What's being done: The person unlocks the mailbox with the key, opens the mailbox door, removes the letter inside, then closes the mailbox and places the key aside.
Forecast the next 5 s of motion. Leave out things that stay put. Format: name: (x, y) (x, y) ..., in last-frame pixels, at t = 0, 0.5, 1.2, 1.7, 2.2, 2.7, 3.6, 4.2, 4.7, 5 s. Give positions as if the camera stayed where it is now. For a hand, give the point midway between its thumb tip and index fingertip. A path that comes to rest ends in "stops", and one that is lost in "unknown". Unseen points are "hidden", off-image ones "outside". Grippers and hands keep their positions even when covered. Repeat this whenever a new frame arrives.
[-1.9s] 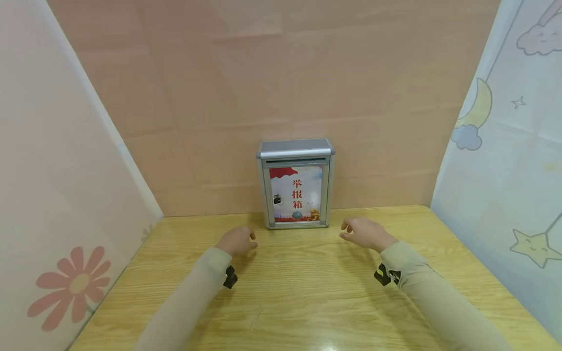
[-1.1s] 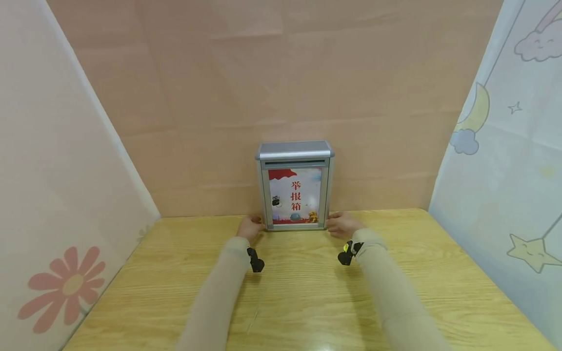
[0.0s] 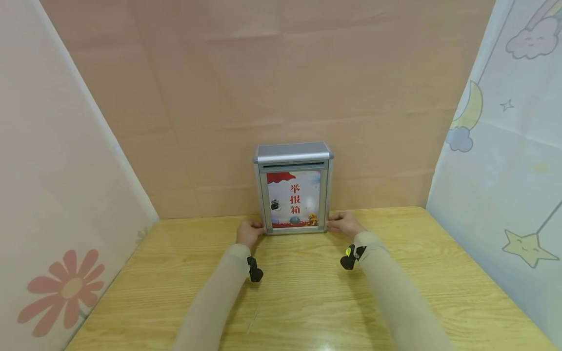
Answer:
right hand: (333, 222) (333, 224) (332, 224) (333, 224) (333, 224) (333, 224) (299, 216) (280, 207) stops

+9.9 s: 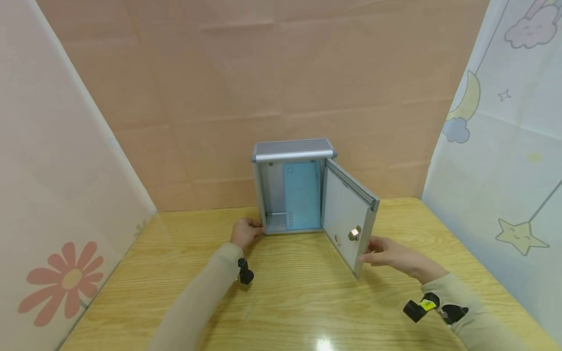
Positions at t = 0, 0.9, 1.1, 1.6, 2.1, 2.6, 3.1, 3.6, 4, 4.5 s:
light blue envelope: (302, 196) (302, 196) (302, 196) (302, 196) (302, 196) (305, 198) (303, 198) (296, 221) (261, 215) (218, 210)
left hand: (266, 232) (266, 231) (266, 234) (290, 218) (288, 204) (293, 203) (294, 204) (285, 222) (239, 219) (202, 220)
right hand: (365, 255) (391, 240) stops

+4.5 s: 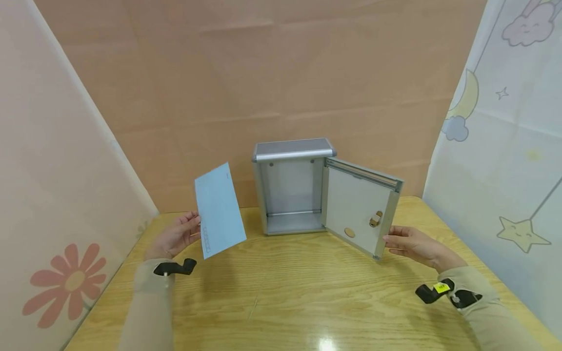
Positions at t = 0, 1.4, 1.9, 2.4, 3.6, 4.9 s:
light blue envelope: (220, 211) (240, 256) (248, 254) stops
left hand: (203, 220) (223, 259) (229, 243) (261, 219) (266, 221) (267, 223)
right hand: (394, 241) (391, 240) (392, 241) (392, 240) (374, 251) (356, 247)

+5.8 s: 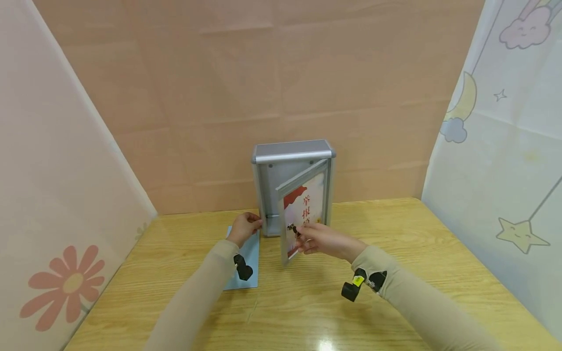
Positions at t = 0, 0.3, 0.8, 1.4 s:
small black-headed key: (296, 232) (284, 223) (277, 213) (274, 208)
right hand: (301, 235) (290, 228) (283, 213) (276, 210)

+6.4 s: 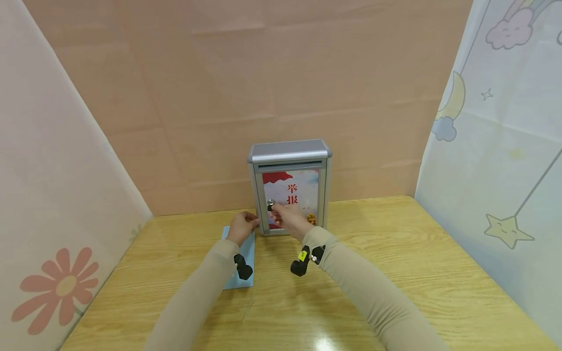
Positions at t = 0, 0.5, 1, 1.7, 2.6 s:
small black-headed key: (270, 208) (270, 208) (273, 212) (322, 246) (325, 253)
right hand: (273, 210) (274, 211) (278, 216) (330, 252) (335, 258)

